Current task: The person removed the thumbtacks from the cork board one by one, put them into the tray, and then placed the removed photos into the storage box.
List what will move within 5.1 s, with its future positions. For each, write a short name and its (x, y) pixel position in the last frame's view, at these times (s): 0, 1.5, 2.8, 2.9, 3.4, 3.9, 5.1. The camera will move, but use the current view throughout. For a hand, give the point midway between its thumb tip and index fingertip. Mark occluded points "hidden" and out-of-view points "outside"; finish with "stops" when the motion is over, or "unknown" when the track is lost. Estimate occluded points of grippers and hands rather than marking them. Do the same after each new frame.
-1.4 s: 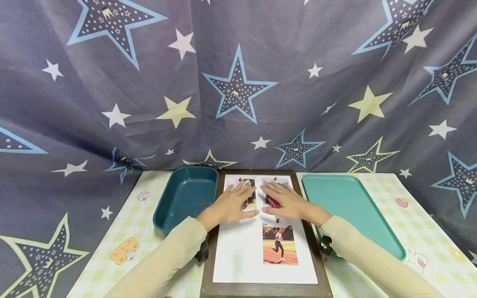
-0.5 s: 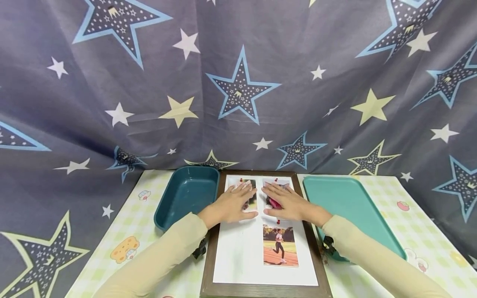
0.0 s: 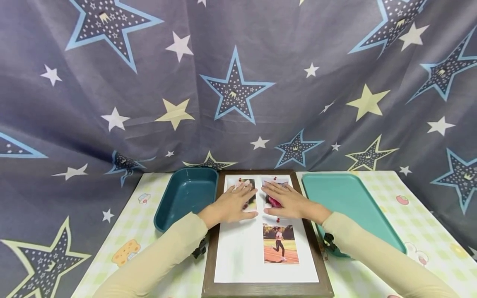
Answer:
left hand: (251, 199) (240, 199) stops

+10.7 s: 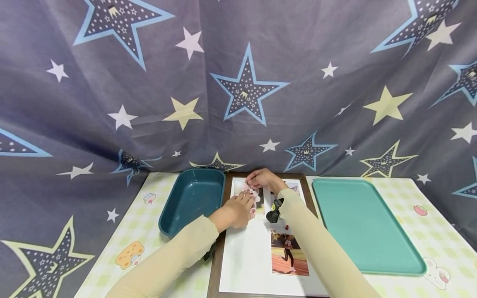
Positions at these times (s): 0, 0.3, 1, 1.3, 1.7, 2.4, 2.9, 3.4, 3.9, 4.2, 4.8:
red thumbtack: (247, 182) (247, 182) (247, 182) (246, 183) (247, 182) (247, 180) (252, 178) (258, 177) (270, 179) (289, 178) (316, 173)
right hand: (242, 182) (242, 183) (242, 183) (242, 182) (242, 182) (241, 180) (247, 178) (253, 178) (266, 181) (284, 179) (309, 173)

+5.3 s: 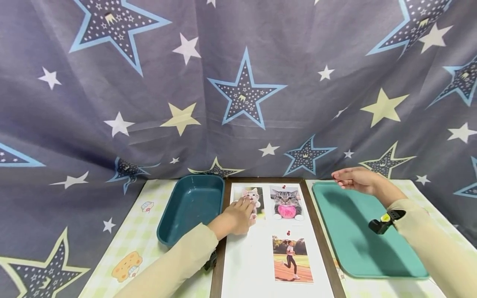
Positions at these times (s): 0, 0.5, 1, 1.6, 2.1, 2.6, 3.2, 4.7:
red thumbtack: (333, 175) (344, 180) (341, 184) (338, 187) (338, 191) stops
right hand: (326, 176) (337, 180) (332, 183) (327, 187) (328, 190) stops

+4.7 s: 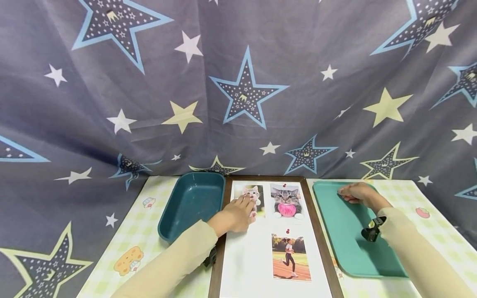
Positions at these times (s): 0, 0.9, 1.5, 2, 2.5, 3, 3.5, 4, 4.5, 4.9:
right hand: (330, 192) (332, 190) (302, 172) (275, 174) (266, 179) (262, 183) (261, 184) stops

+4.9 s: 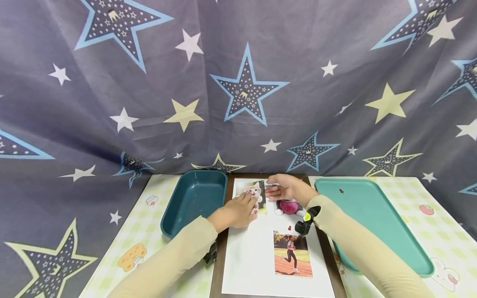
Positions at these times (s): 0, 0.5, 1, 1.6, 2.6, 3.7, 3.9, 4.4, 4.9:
white kitten photo: (250, 200) (250, 199) (250, 201) (251, 200) (251, 199) (253, 193) (253, 187) (248, 178) (232, 181)
left hand: (251, 205) (250, 205) (250, 202) (218, 174) (168, 189) stops
right hand: (261, 182) (259, 187) (256, 192) (256, 192) (257, 191) (261, 182) (262, 179) (257, 171) (243, 172)

